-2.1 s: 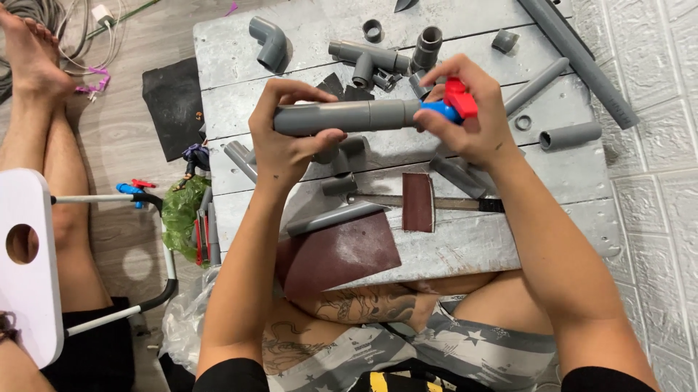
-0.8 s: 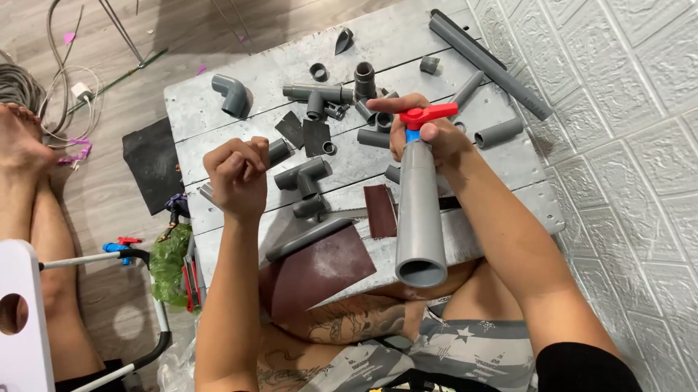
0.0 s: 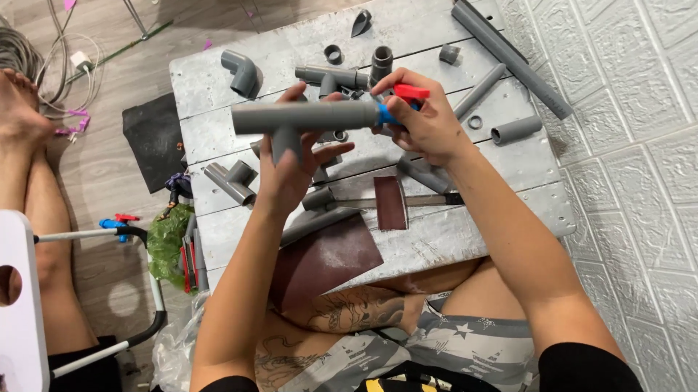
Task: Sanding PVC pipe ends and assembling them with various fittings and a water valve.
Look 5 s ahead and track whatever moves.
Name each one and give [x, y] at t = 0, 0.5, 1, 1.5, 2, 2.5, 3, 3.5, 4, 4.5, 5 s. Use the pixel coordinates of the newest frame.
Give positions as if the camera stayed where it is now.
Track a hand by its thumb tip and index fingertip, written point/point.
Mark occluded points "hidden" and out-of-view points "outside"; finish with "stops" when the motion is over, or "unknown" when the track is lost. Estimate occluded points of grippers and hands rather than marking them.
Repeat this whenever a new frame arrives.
blue water valve with red handle: [397, 108] [385, 127] [367, 106] [366, 118] [367, 139] [369, 140] [376, 144] [366, 160] [363, 169] [365, 134] [362, 120]
large gray PVC tee fitting: [286, 121] [263, 112] [345, 192] [311, 174] [248, 131] [208, 113] [219, 134] stops
gray PVC reducer adapter: [356, 114] [331, 120] [360, 133] [350, 140] [319, 138] [323, 138] [337, 151] [335, 161] [328, 175] [320, 156] [313, 139]
left hand: [298, 157]/[300, 86] [267, 120]/[284, 91] [377, 182]/[355, 149] [345, 172]/[325, 138] [231, 138]/[234, 112] [221, 113]/[207, 106] [345, 173]/[343, 123] [357, 171]/[339, 161] [351, 186]/[340, 165] [344, 168]/[337, 134] [342, 153]/[300, 111]
right hand: [391, 100]/[378, 93] [396, 113]/[377, 111] [382, 109]/[375, 76] [378, 122]/[366, 92] [351, 149]/[349, 136] [355, 156]/[359, 134] [358, 146]/[359, 141] [363, 143]/[364, 153] [358, 173]/[345, 148] [371, 127]/[364, 123] [369, 135]/[379, 115]

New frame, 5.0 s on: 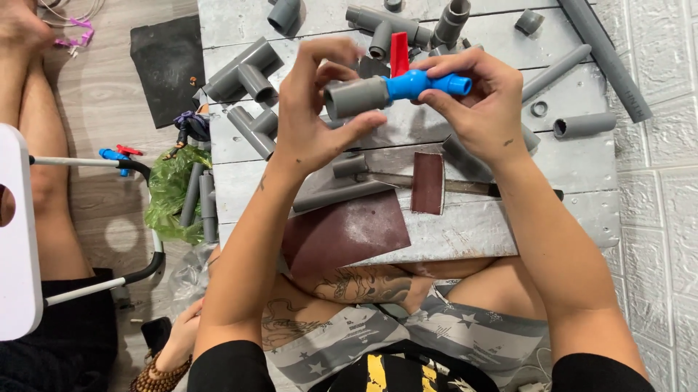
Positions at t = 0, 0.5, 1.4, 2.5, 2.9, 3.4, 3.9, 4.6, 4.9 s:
blue water valve with red handle: [418, 83] [413, 78] [386, 102] [368, 113] [386, 105] [401, 95] [388, 123] [391, 131] [392, 133]
gray PVC reducer adapter: [356, 97] [350, 90] [335, 85] [312, 96] [329, 76] [308, 102] [356, 150] [360, 162] [360, 165]
left hand: [388, 119]/[350, 59] [370, 112]/[352, 36] [360, 109]/[342, 11] [269, 54]/[295, 73] [342, 95]/[315, 26] [348, 94]/[348, 60] [389, 116]/[397, 92] [387, 126]/[404, 113] [387, 128]/[404, 112]
right hand: [418, 102]/[436, 79] [412, 99]/[432, 80] [385, 123]/[403, 118] [379, 129]/[384, 135] [385, 128]/[398, 132] [394, 117]/[416, 126] [405, 111]/[434, 113] [420, 127]/[415, 115] [423, 131]/[413, 115]

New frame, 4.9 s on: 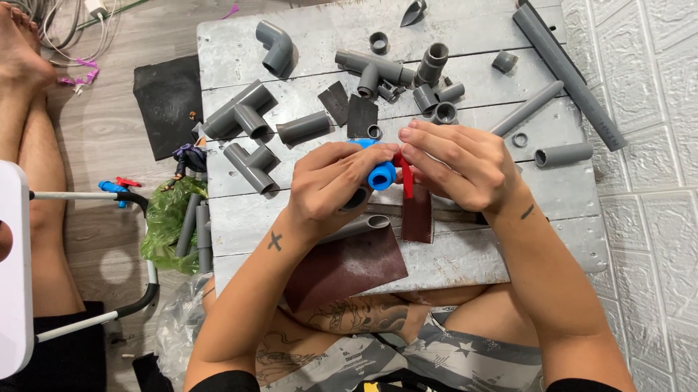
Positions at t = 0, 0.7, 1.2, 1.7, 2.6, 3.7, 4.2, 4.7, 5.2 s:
blue water valve with red handle: [383, 167] [369, 143] [380, 143] [376, 122] [385, 134] [394, 158] [400, 152] [396, 159] [372, 144]
gray PVC reducer adapter: [353, 197] [358, 169] [360, 155] [349, 141] [363, 151] [355, 178] [355, 172] [354, 178] [335, 160]
left hand: [378, 162]/[394, 148] [377, 151]/[388, 143] [385, 140]/[381, 123] [382, 141]/[367, 109] [395, 148]/[386, 121] [396, 162]/[403, 148] [387, 153]/[397, 141] [387, 163]/[395, 147] [384, 155]/[378, 122]
right hand: [412, 164]/[403, 149] [410, 159]/[393, 114] [400, 149]/[393, 127] [416, 129]/[404, 108] [418, 124]/[410, 100] [417, 131]/[399, 135] [401, 138]/[387, 132] [398, 164]/[391, 127] [386, 170]/[391, 123]

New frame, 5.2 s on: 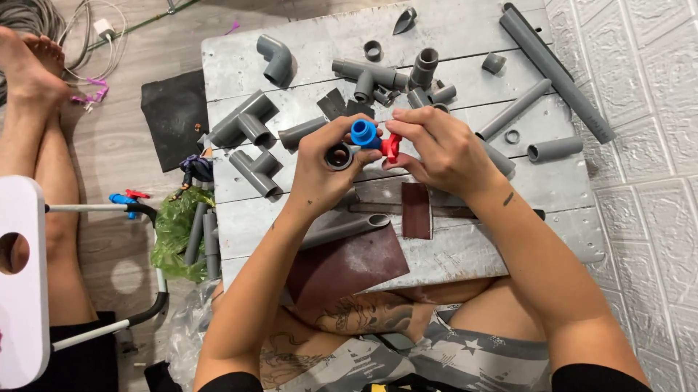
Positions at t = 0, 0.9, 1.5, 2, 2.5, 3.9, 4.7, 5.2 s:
blue water valve with red handle: [372, 138] [431, 120] [478, 73] [485, 71] stops
gray PVC reducer adapter: [338, 157] [352, 170] [334, 125] [375, 137] [392, 138] [447, 87] [483, 87] [474, 83]
small gray PVC tee fitting: hidden hidden [345, 161] [349, 155] [353, 150] [244, 107] [351, 148] [340, 151]
left hand: [384, 152]/[377, 121] [394, 152]/[384, 113] [339, 149]/[334, 101] [399, 159]/[370, 119] [358, 155]/[349, 143] [227, 109]/[235, 73] [344, 140]/[354, 126] [344, 202]/[330, 186]
right hand: [387, 165]/[390, 122] [454, 107]/[440, 121] [479, 81]/[473, 59] [378, 152]/[376, 117] [399, 151]/[389, 122] [457, 106]/[461, 53] [490, 68]/[497, 57] [453, 96]/[468, 65]

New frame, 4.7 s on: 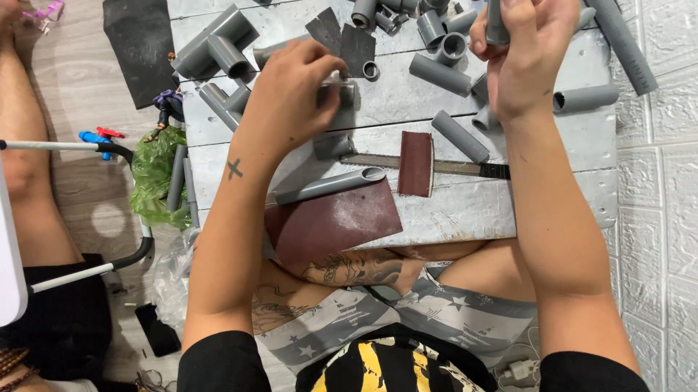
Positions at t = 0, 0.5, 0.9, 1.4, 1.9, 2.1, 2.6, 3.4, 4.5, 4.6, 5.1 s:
large gray PVC tee fitting: [215, 44] [215, 44] [215, 44] [215, 44] [215, 44] [215, 44] [215, 44] [215, 44] [221, 40] [218, 42] [299, 60]
gray PVC reducer adapter: [498, 22] [489, 15] [467, 23] [412, 86] [373, 100] [367, 127] [373, 137] [392, 89] [418, 69] [416, 73] [412, 73]
short gray PVC pipe piece: [333, 146] [337, 149] [345, 133] [366, 88] [347, 101] [333, 128] [357, 136] [361, 87] [381, 66] [379, 71] [375, 69]
left hand: [330, 88]/[341, 72] [330, 162]/[314, 143] [339, 144]/[330, 120] [364, 99]/[373, 67] [324, 76]/[338, 24] [270, 62]/[336, 23] [354, 60]/[416, 45] [350, 109]/[361, 78] [237, 42]/[212, 16] [238, 45]/[218, 30] [311, 82]/[321, 39]
right hand: outside [461, 33]/outside [446, 49]/outside [388, 100]/[384, 69] [377, 122]/[368, 76] [358, 145]/[353, 111] [388, 113]/[373, 124] [406, 60]/[403, 84] [382, 105]/[401, 52] [385, 91]/[399, 40] [382, 86]/[391, 48]

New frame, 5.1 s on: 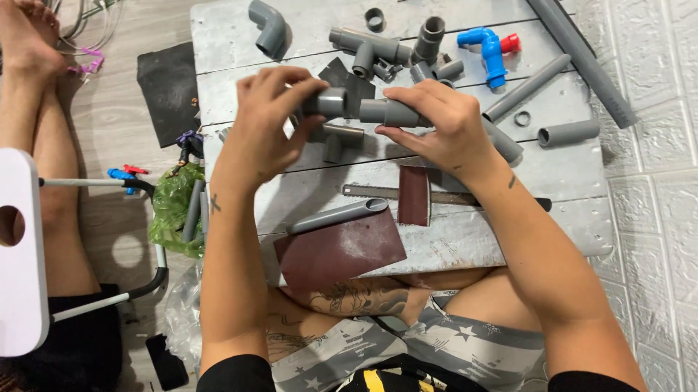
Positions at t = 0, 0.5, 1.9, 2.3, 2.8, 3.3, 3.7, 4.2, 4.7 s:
large gray PVC tee fitting: [305, 105] [327, 123] [340, 154] [341, 200] [344, 213] [286, 208] [308, 186] [280, 154] [281, 202]
gray PVC reducer adapter: [407, 113] [398, 127] [390, 151] [385, 196] [392, 206] [438, 194] [422, 213] [415, 234] [390, 222]
short gray PVC pipe piece: [373, 111] [376, 125] hidden hidden hidden [415, 192] [401, 210] [389, 226] hidden
left hand: [316, 122]/[325, 86] [350, 140]/[352, 109] [360, 155]/[344, 131] [350, 198]/[343, 186] [355, 207]/[341, 196] [313, 209]/[283, 188] [330, 197]/[304, 160] [297, 147]/[275, 163] [353, 207]/[356, 218]
right hand: [380, 125]/[387, 92] [379, 141]/[384, 104] [390, 169]/[400, 160] [392, 204]/[415, 204] [395, 210]/[419, 209] [448, 197]/[461, 194] [420, 221]/[424, 201] [411, 246]/[410, 221] [378, 242]/[402, 245]

